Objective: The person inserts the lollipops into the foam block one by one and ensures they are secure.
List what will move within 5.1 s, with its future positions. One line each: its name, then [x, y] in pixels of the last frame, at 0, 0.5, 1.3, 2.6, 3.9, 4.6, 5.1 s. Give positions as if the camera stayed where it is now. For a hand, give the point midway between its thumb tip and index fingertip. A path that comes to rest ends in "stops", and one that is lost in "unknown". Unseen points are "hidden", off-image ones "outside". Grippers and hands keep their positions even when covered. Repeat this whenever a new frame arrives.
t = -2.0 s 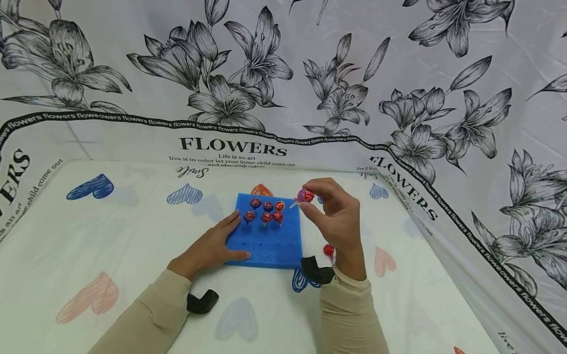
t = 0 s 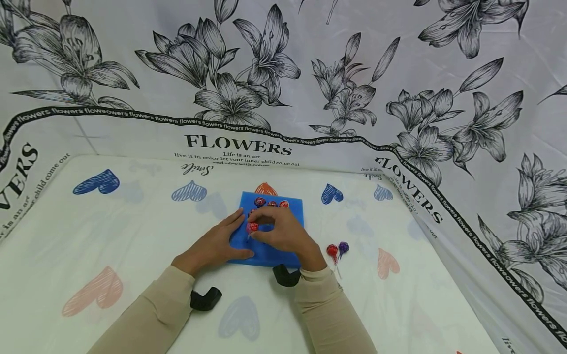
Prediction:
purple wrapped lollipop: [344, 248] [344, 248] [344, 248] [344, 248] [344, 248] [346, 247] [353, 240]
right hand: [242, 229] [241, 232] [239, 237] [295, 218] [347, 230] [338, 242] [347, 235]

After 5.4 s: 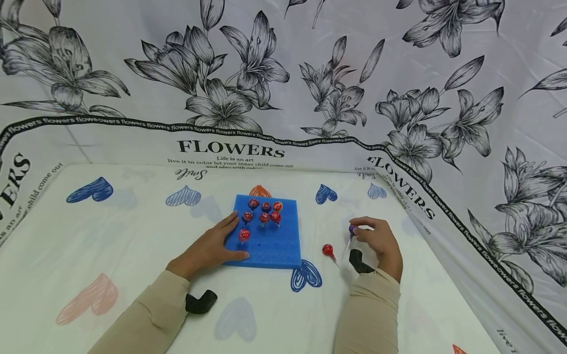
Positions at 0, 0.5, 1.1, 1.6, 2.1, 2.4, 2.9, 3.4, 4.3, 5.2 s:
purple wrapped lollipop: [353, 229] [371, 208] [387, 197] [385, 193] [363, 190] [341, 191] [305, 198] [280, 208] [265, 226] [262, 233]
right hand: [348, 227] [365, 207] [382, 194] [382, 189] [358, 189] [335, 191] [298, 197] [269, 208] [254, 228] [251, 237]

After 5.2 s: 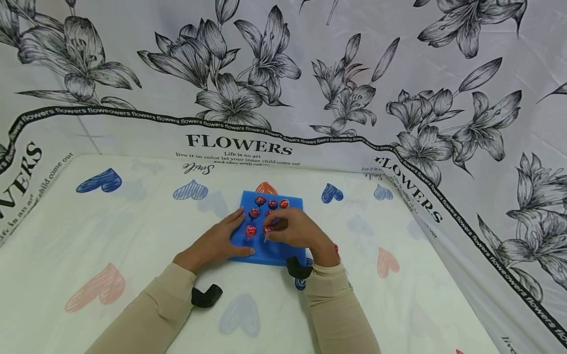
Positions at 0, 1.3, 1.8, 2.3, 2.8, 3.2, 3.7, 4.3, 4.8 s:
red wrapped lollipop: [336, 249] [336, 249] [336, 249] [334, 250] [336, 240] [346, 218] [363, 204] [375, 197] [364, 197]
right hand: [258, 234] [329, 221] [333, 234] [327, 244] [329, 237] [340, 214] [358, 202] [370, 196] [356, 197]

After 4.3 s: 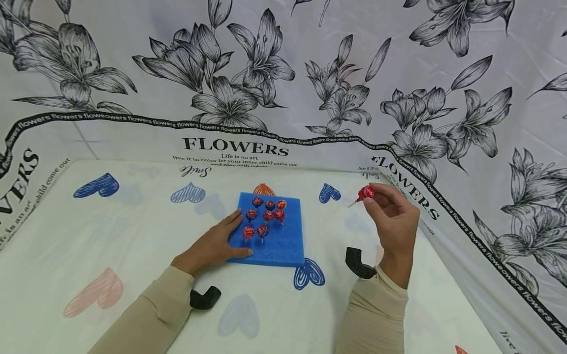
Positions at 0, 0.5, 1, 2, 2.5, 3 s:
red wrapped lollipop: [366, 194] [353, 193] [321, 201] [291, 217] [285, 225] [283, 229]
right hand: [364, 194] [350, 195] [318, 202] [285, 217] [278, 227] [276, 230]

